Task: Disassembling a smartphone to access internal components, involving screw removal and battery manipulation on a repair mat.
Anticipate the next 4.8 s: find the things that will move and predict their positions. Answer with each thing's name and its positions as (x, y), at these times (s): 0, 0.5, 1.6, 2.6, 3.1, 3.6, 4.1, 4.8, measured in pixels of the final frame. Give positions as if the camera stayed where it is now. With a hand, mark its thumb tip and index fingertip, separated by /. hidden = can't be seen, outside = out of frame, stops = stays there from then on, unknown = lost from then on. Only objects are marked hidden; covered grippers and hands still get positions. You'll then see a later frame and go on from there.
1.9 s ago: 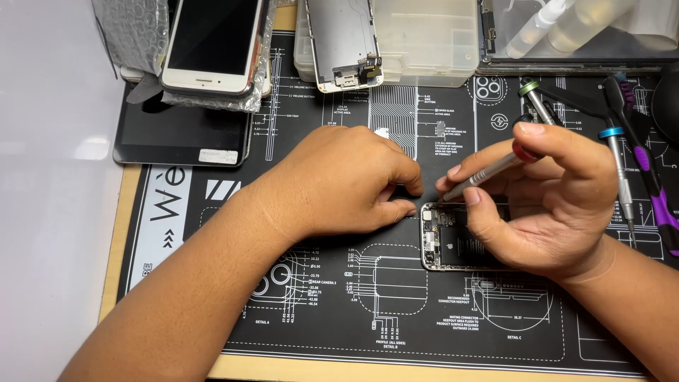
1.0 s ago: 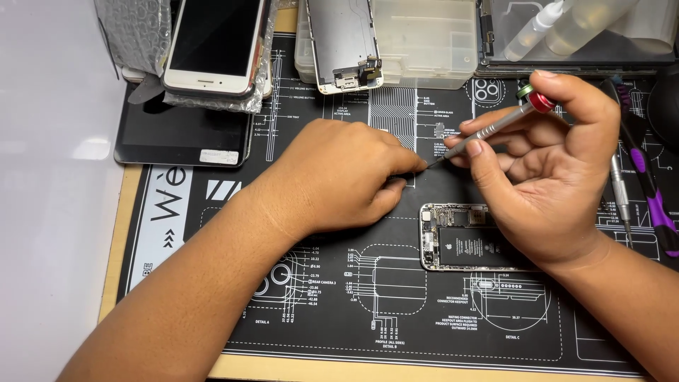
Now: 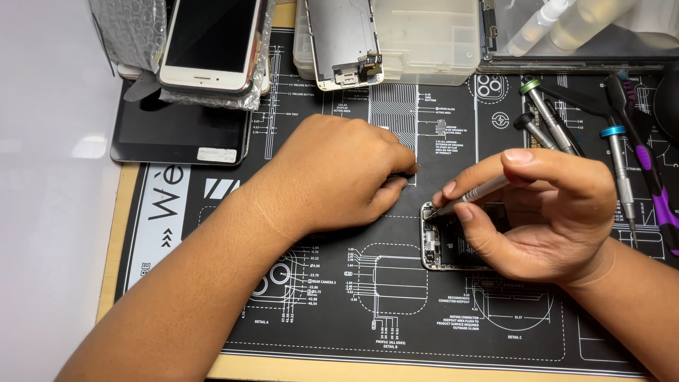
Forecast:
red-capped precision screwdriver: (480, 191) (501, 160) (487, 132) (515, 144) (514, 144) (514, 149) (513, 150) (521, 143)
left hand: (396, 181)/(399, 180) (396, 181)/(397, 178) (394, 186)/(391, 190) (434, 218)/(403, 216) (415, 207)/(403, 217) (428, 215)/(408, 209) (395, 140)/(380, 138) (423, 211)/(407, 207)
right hand: (463, 210)/(515, 156) (477, 174)/(562, 122) (467, 146)/(534, 86) (488, 148)/(557, 97) (487, 147)/(557, 99) (482, 152)/(550, 103) (483, 152)/(549, 102) (495, 145)/(560, 93)

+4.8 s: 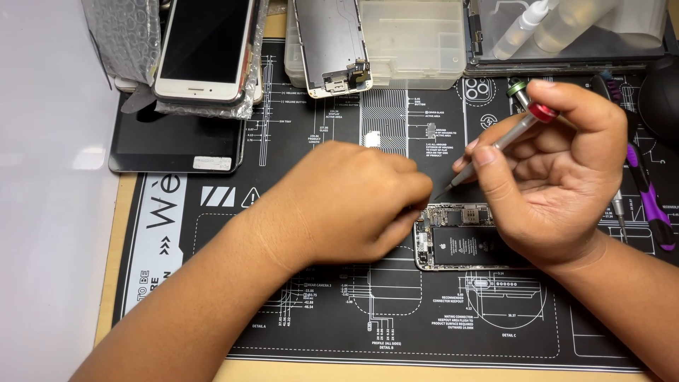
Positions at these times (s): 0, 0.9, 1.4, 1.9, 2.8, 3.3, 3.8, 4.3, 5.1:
opened smartphone body with battery: (477, 238) (477, 238) (477, 238) (477, 238) (477, 238) (470, 236) (487, 243) (430, 229) (433, 236)
left hand: (413, 213)/(397, 209) (407, 230)/(406, 211) (409, 240)/(394, 214) (408, 239)/(393, 214) (409, 238)/(398, 213) (431, 262)/(399, 211) (430, 213)/(427, 208) (448, 164)/(437, 166) (466, 175)/(466, 175)
right hand: (479, 147)/(537, 96) (501, 162)/(497, 138) (441, 221)/(437, 225) (436, 221)/(433, 225) (440, 219)/(438, 220) (458, 266)/(450, 202) (453, 233)/(463, 237) (431, 207)/(453, 186) (432, 222)/(457, 195)

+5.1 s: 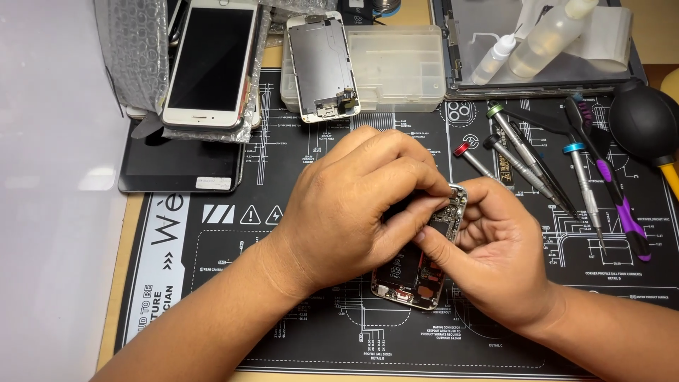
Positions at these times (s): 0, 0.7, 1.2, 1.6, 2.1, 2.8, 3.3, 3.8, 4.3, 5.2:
opened smartphone body with battery: (419, 249) (418, 248) (416, 245) (413, 240) (413, 239) (476, 197) (473, 198) (457, 210) (455, 209) (432, 236)
small camera module: hidden hidden hidden hidden (450, 178) hidden hidden (351, 196) (354, 188) (434, 171)
left hand: (441, 194)/(441, 194) (446, 185)/(448, 180) (444, 186)/(436, 184) (439, 178)/(437, 177) (435, 182)/(431, 179) (344, 179)/(340, 176) (355, 180)/(341, 171) (349, 213)/(338, 199) (339, 189)/(328, 203) (422, 181)/(416, 183)
right hand: (419, 236)/(440, 211) (418, 228)/(442, 207) (416, 225)/(441, 205) (435, 209)/(434, 203) (451, 197)/(438, 202) (520, 149)/(508, 169) (515, 149)/(504, 170) (488, 159)/(475, 173) (487, 157)/(474, 173) (442, 195)/(428, 192)

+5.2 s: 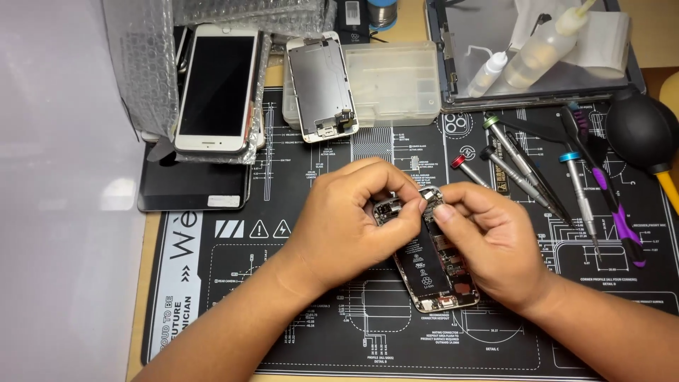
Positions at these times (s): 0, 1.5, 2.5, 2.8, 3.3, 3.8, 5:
opened smartphone body with battery: (428, 253) (424, 260) (425, 266) (420, 268) (412, 272) (399, 298) (400, 308)
left hand: (416, 205)/(410, 206) (422, 208)/(422, 204) (422, 212)/(422, 213) (411, 214)/(415, 213) (401, 205)/(406, 214) (401, 209)/(412, 219) (405, 215)/(412, 223)
right hand: (438, 211)/(425, 207) (435, 212)/(422, 219) (429, 220)/(429, 241) (426, 219)/(414, 231) (437, 222)/(412, 229) (427, 245)/(413, 233) (431, 257)/(409, 233)

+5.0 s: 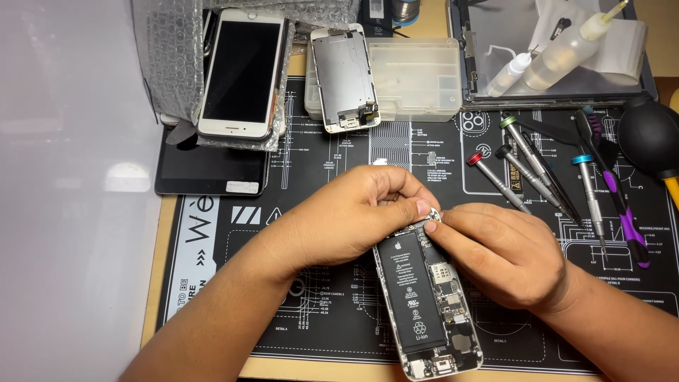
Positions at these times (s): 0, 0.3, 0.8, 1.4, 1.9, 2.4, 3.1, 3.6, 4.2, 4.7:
opened smartphone body with battery: (422, 294) (427, 297) (450, 235) (485, 199) (472, 207) (448, 234) (447, 238) (447, 244) (443, 249) (394, 252)
small silver metal bracket: hidden hidden hidden (392, 200) (404, 193) (420, 182) hidden hidden hidden hidden
left hand: (429, 205)/(434, 214) (430, 205)/(434, 214) (427, 169)/(436, 165) (382, 193)/(385, 194) (383, 201)/(381, 207) (410, 182)/(416, 180) (428, 185)/(446, 173) (446, 203)/(452, 191) (456, 208)/(457, 193) (392, 201)/(409, 190)
right hand: (455, 246)/(433, 222) (451, 246)/(432, 222) (464, 218)/(459, 237) (495, 170)/(493, 186) (479, 181)/(474, 193) (451, 210)/(454, 225) (449, 216)/(442, 226) (461, 204)/(446, 223) (466, 214)/(451, 230) (515, 153)/(514, 164)

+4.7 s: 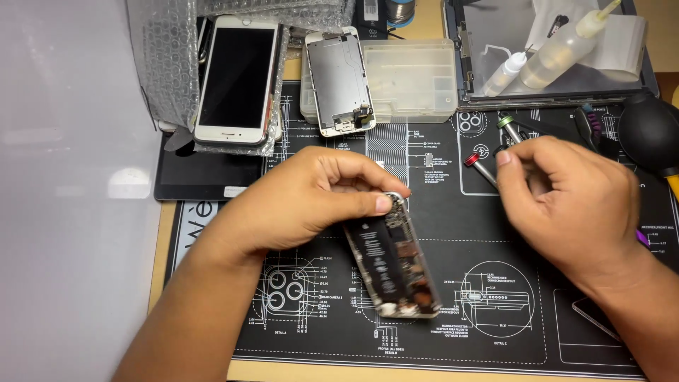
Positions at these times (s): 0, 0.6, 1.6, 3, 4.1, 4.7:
red-capped precision screwdriver: (485, 173) (503, 165) (467, 155) (461, 158) (432, 227) (428, 230)
opened smartphone body with battery: (390, 255) (355, 271) (354, 271) (351, 268) (363, 283) (362, 282)
left hand: (387, 204)/(404, 193) (373, 221)/(385, 213) (375, 221)/(383, 216) (371, 217)/(379, 212) (384, 234)/(395, 226) (385, 234)/(394, 226)
right hand: (513, 153)/(512, 164) (501, 180)/(502, 156) (456, 160)/(499, 109) (455, 161)/(495, 107) (424, 234)/(468, 205) (420, 240)/(461, 215)

